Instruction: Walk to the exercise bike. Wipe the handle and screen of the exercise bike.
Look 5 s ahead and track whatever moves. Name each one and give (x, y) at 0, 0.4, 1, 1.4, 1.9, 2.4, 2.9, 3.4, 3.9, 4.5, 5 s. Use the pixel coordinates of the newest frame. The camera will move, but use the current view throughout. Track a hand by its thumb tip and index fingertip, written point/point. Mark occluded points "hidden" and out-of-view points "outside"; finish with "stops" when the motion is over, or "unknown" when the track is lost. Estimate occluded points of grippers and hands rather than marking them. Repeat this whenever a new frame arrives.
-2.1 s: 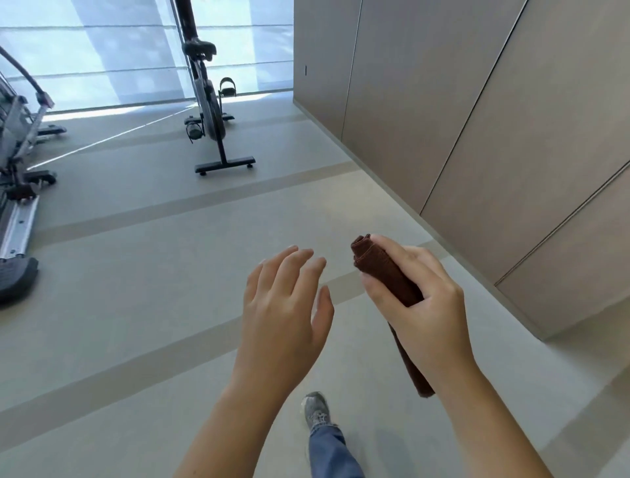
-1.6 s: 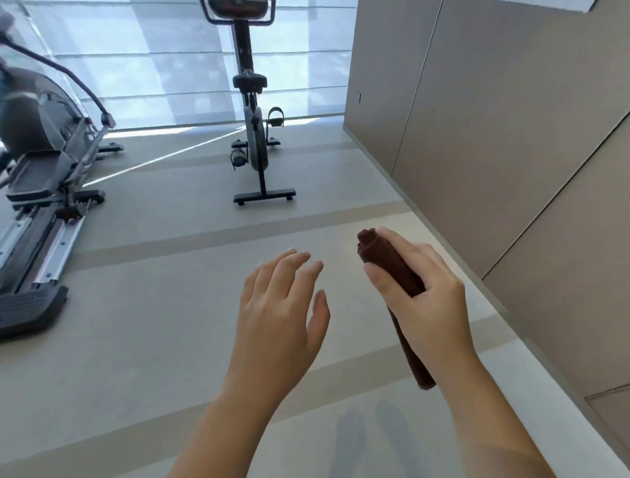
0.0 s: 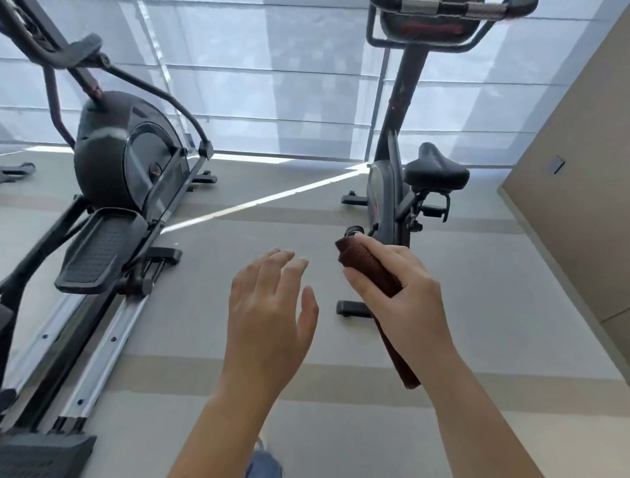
brown rag: (380, 284) (270, 131) (302, 63) (334, 24) outside outside outside outside outside outside outside
left hand: (304, 286)/(298, 263) (231, 131)/(233, 123) (275, 58)/(275, 56) (309, 21)/(311, 19) outside outside outside outside outside outside outside
right hand: (347, 271)/(349, 237) (249, 124)/(255, 107) (291, 57)/(296, 47) (324, 19)/(331, 8) outside outside outside outside outside outside outside

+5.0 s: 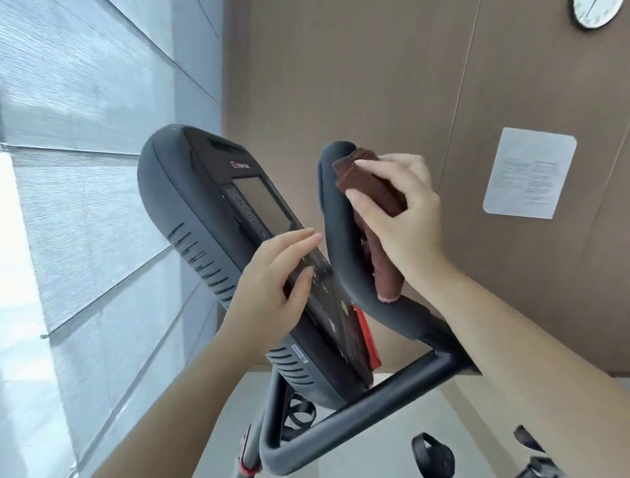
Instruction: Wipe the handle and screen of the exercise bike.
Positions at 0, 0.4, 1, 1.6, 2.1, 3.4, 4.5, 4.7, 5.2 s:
brown rag: (374, 219) (407, 280) (359, 266) (351, 276) (330, 227) (341, 220) (449, 309) (401, 237) (415, 282)
left hand: (306, 264)/(321, 234) (291, 258)/(302, 237) (252, 238)/(264, 221) (247, 241)/(252, 239) (243, 246)/(247, 247) (253, 270)/(264, 258) (354, 273)/(351, 231) (353, 269)/(350, 231) (359, 275)/(337, 223)
right hand: (356, 193)/(358, 166) (380, 278)/(373, 252) (344, 259)/(357, 233) (341, 271)/(349, 240) (312, 226)/(328, 207) (330, 196)/(342, 166) (399, 294)/(385, 270) (381, 204)/(383, 182) (379, 289)/(364, 254)

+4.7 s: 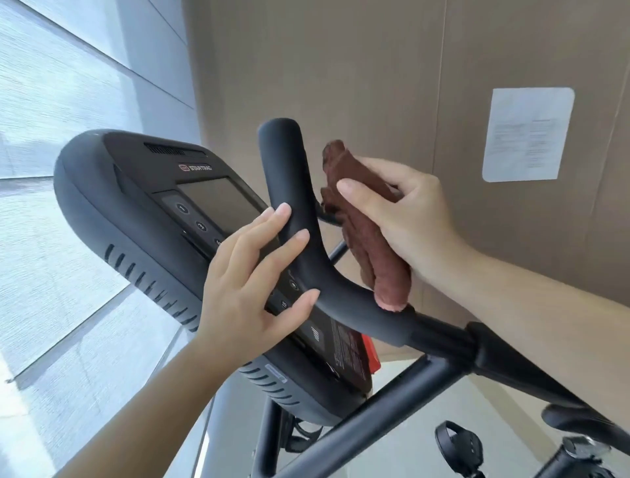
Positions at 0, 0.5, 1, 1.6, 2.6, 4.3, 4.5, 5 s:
brown rag: (366, 225) (387, 277) (340, 235) (333, 207) (338, 225) (610, 318) (538, 334) (558, 317)
left hand: (314, 270)/(303, 225) (320, 277)/(287, 218) (345, 288)/(299, 213) (335, 289)/(299, 214) (332, 285)/(307, 211) (401, 311)/(367, 290) (431, 318)/(408, 304) (427, 316)/(408, 312)
right hand: (336, 188)/(335, 161) (344, 292)/(319, 252) (321, 239)/(311, 194) (320, 178)/(313, 140) (317, 197)/(305, 153) (549, 325)/(528, 300) (498, 345)/(462, 314) (530, 329)/(502, 300)

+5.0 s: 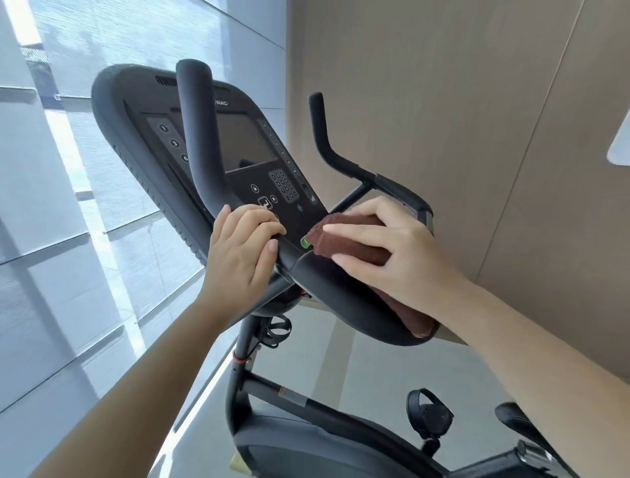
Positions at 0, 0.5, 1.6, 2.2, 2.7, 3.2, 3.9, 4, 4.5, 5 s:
brown rag: (368, 258) (356, 290) (366, 287) (396, 304) (384, 273) (421, 260) (455, 282) (460, 273) (438, 305) (428, 297)
left hand: (268, 230)/(279, 232) (269, 231)/(276, 232) (283, 248)/(278, 226) (280, 243)/(279, 233) (285, 246)/(283, 232) (331, 287)/(312, 256) (318, 285)/(306, 254) (317, 287)/(303, 255) (322, 289)/(302, 253) (368, 303)/(348, 269)
right hand: (332, 258)/(322, 232) (344, 309)/(326, 288) (347, 292)/(334, 265) (379, 312)/(360, 282) (350, 278)/(326, 249) (397, 268)/(376, 242) (447, 302)/(422, 290) (444, 288)/(420, 269) (434, 321)/(416, 303) (416, 302)/(399, 279)

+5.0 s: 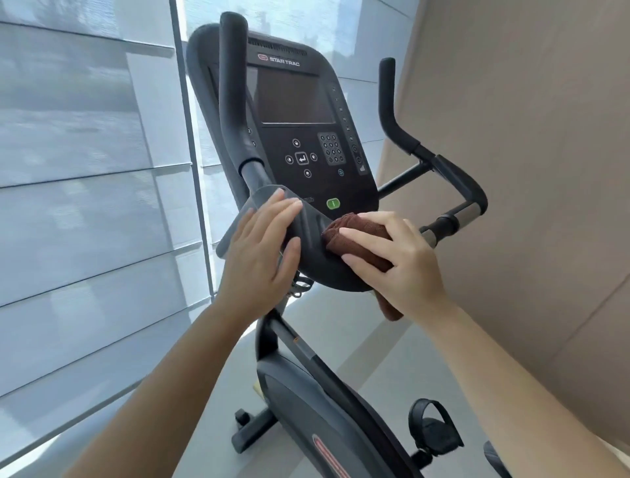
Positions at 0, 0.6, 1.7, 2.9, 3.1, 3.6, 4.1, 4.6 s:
brown rag: (364, 251) (401, 295) (389, 328) (445, 252) (399, 237) (425, 236) (435, 244) (406, 266)
left hand: (293, 232)/(297, 205) (295, 239)/(303, 216) (294, 239)/(302, 220) (299, 241)/(303, 220) (334, 245)/(332, 213) (340, 242)/(347, 223) (336, 244)/(344, 223) (335, 246)/(341, 227)
right hand: (345, 249)/(343, 227) (383, 285)/(389, 260) (368, 315)/(372, 297) (425, 235)/(426, 216) (378, 211)/(377, 194) (420, 209)/(410, 218) (420, 215)/(405, 226) (397, 231)/(376, 218)

